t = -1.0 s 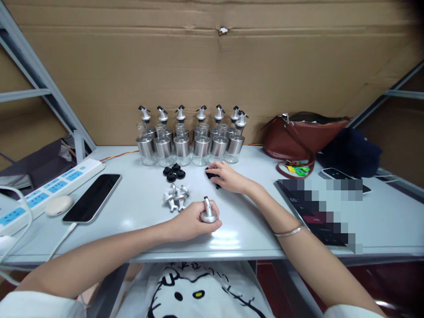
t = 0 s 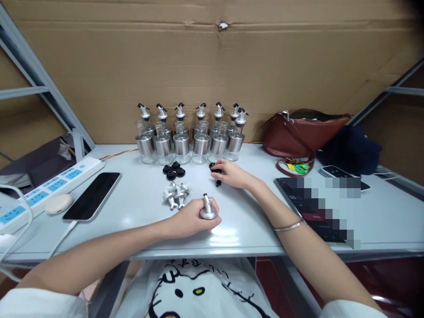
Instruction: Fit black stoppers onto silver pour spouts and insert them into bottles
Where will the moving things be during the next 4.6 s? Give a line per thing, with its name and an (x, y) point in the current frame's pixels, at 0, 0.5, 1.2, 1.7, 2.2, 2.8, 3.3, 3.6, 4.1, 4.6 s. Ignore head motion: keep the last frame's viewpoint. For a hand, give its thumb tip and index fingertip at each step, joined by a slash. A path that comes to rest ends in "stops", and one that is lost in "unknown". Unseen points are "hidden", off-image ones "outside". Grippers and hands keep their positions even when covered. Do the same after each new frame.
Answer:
silver pour spout: (207, 208) (206, 205) (206, 202) stops
small black spout cap: (205, 195) (203, 192) (204, 186) (205, 182) (218, 172) (221, 181) (218, 182) (217, 182) (216, 183) hidden
left hand: (222, 222)/(214, 218) (223, 220)/(214, 215) (223, 214)/(218, 214) (222, 208)/(212, 207) (222, 209)/(214, 210) stops
right hand: (211, 174)/(209, 172) (206, 194)/(201, 196) (204, 191)/(217, 197) (206, 180)/(209, 186) (219, 171)/(216, 175) (227, 184)/(220, 182) (220, 189)/(216, 182) (216, 189)/(213, 184) (216, 189)/(212, 184) (217, 185)/(213, 187)

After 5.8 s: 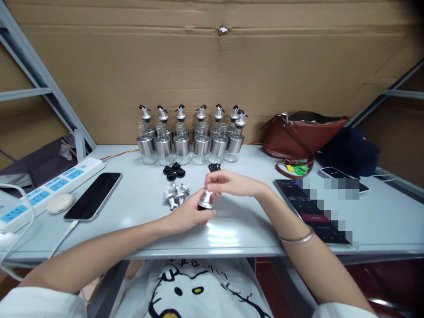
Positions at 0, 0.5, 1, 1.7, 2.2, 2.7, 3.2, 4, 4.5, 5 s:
silver pour spout: (206, 200) (199, 186) (203, 183) (197, 183) (199, 194) (205, 194) (202, 186) (213, 158) (210, 151) (203, 155)
black ribbed stopper: (201, 207) (192, 189) (197, 183) (192, 182) (193, 192) (198, 193) (193, 185) (156, 138) (171, 163) (174, 167)
left hand: (217, 215)/(213, 203) (199, 202)/(202, 184) (198, 187)/(201, 174) (192, 182)/(186, 191) (200, 177)/(189, 199) (205, 179)/(198, 196) (194, 194)/(198, 183) (154, 136)/(160, 152) (170, 163)/(174, 160) (171, 165)/(176, 163)
right hand: (204, 188)/(212, 195) (204, 202)/(218, 207) (202, 171)/(219, 190) (199, 180)/(207, 198) (194, 206)/(203, 198) (206, 199)/(211, 197) (209, 180)/(215, 199) (220, 156)/(214, 182) (213, 157)/(214, 171) (207, 162)/(204, 153)

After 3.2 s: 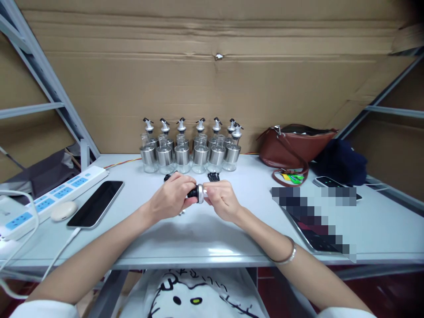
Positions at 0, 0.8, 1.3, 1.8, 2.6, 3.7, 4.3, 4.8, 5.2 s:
silver pour spout: (201, 193) (211, 167) (210, 161) (203, 165) (192, 202) (191, 204) hidden hidden hidden
black ribbed stopper: (193, 193) (159, 149) (173, 172) (175, 176) hidden hidden hidden hidden hidden
glass bottle with steel sleeve: (232, 155) (232, 155) (232, 155) (232, 155) (232, 155) (232, 155) (232, 154) (236, 148) (213, 186)
silver pour spout with black stopper: (237, 133) (237, 133) (237, 133) (237, 133) (237, 133) (237, 133) (238, 132) (251, 127) (223, 156)
black spout lever: hidden hidden hidden hidden hidden hidden (239, 126) (257, 119) (228, 145)
left hand: (195, 201)/(198, 191) (158, 147)/(163, 161) (172, 172)/(175, 169) (172, 174)/(177, 172) (185, 231)/(201, 187) (195, 220)/(191, 199) (218, 245)/(221, 232) (194, 210)/(192, 201) (192, 209)/(191, 205)
right hand: (208, 188)/(214, 206) (218, 165)/(213, 189) (212, 166)/(213, 180) (206, 171)/(204, 163) (198, 201)/(192, 198) (197, 197)/(195, 197) (231, 134)/(240, 130) (245, 128)/(245, 126) (220, 155)/(216, 153)

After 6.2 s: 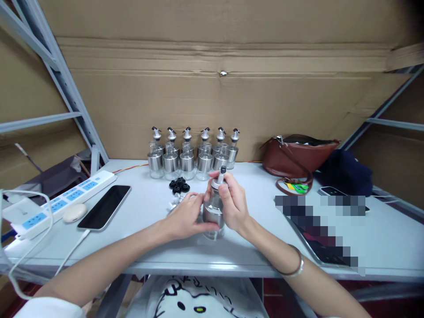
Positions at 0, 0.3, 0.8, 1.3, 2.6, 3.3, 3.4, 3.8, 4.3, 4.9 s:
glass bottle with steel sleeve: (213, 215) (213, 215) (217, 215) (217, 218) (218, 216) (226, 190) (235, 179) (246, 170) (243, 168) (236, 165)
silver pour spout with black stopper: (219, 182) (220, 181) (230, 168) (217, 177) (199, 184) (200, 187) stops
black spout lever: (223, 170) (225, 168) (241, 157) (216, 165) (196, 174) (197, 177) (197, 177) stops
left hand: (221, 230)/(212, 202) (221, 231)/(214, 200) (223, 235)/(215, 203) (208, 207)/(205, 197) (202, 195)/(202, 184) (202, 197)/(202, 186) (202, 198)/(202, 188) stops
right hand: (220, 184)/(210, 180) (222, 184)/(210, 177) (235, 167)/(220, 166) (228, 166)/(208, 178) (233, 203)/(216, 189) (234, 168)/(224, 170) (244, 154)/(235, 157) (249, 154)/(255, 149) (238, 167)/(249, 145) (239, 171)/(244, 160)

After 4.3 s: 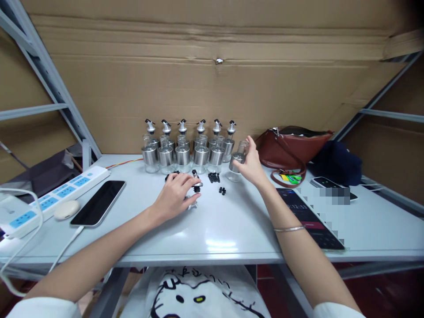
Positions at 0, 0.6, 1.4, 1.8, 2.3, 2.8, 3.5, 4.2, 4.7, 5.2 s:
glass bottle with steel sleeve: (238, 160) (232, 158) stops
silver pour spout with black stopper: (197, 182) (197, 182) (198, 179) (196, 181) (197, 186) (195, 188) (194, 188) (185, 181) stops
black spout lever: (195, 172) (195, 172) (200, 172) (200, 172) (199, 180) (198, 181) (198, 183) (214, 170) (223, 178) (220, 178)
left hand: (198, 193)/(199, 183) (198, 193)/(199, 183) (196, 189)/(200, 180) (193, 189)/(199, 181) (197, 200)/(197, 197) (187, 197)/(195, 196) (184, 200)/(191, 200) (177, 189)/(186, 191) (178, 187)/(183, 184) (179, 187)/(184, 183)
right hand: (234, 160)/(245, 137) (235, 163)/(240, 153) (227, 167)/(224, 164) (205, 180)/(198, 174) (198, 191)/(194, 183) (196, 189)/(195, 182) (193, 192)/(194, 188) (214, 168)/(210, 171) (226, 174)/(220, 171) (228, 179)/(220, 182)

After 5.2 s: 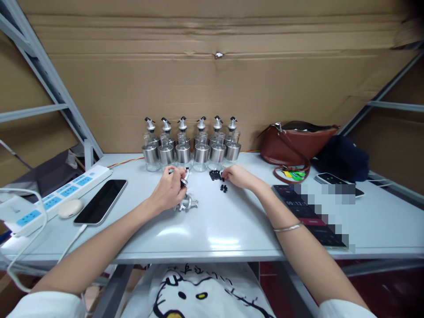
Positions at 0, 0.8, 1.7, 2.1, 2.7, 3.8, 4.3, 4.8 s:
silver pour spout with black stopper: (184, 180) (197, 188) (201, 191) (202, 193) (196, 182) (195, 183) (196, 182) (178, 168)
small black spout cap: (187, 169) (198, 179) (207, 185) (209, 187) hidden hidden hidden (214, 160)
left hand: (180, 184)/(184, 181) (200, 199)/(199, 193) (200, 198)/(199, 192) (203, 202)/(201, 195) (196, 184)/(197, 182) (194, 182)/(196, 178) (201, 183)/(197, 192) (182, 167)/(182, 175)
right hand: (229, 177)/(222, 180) (200, 179)/(200, 183) (205, 184)/(208, 190) (209, 186)/(215, 190) (202, 177)/(212, 188) (199, 174)/(207, 189) (205, 179)/(207, 190) (215, 161)/(213, 163)

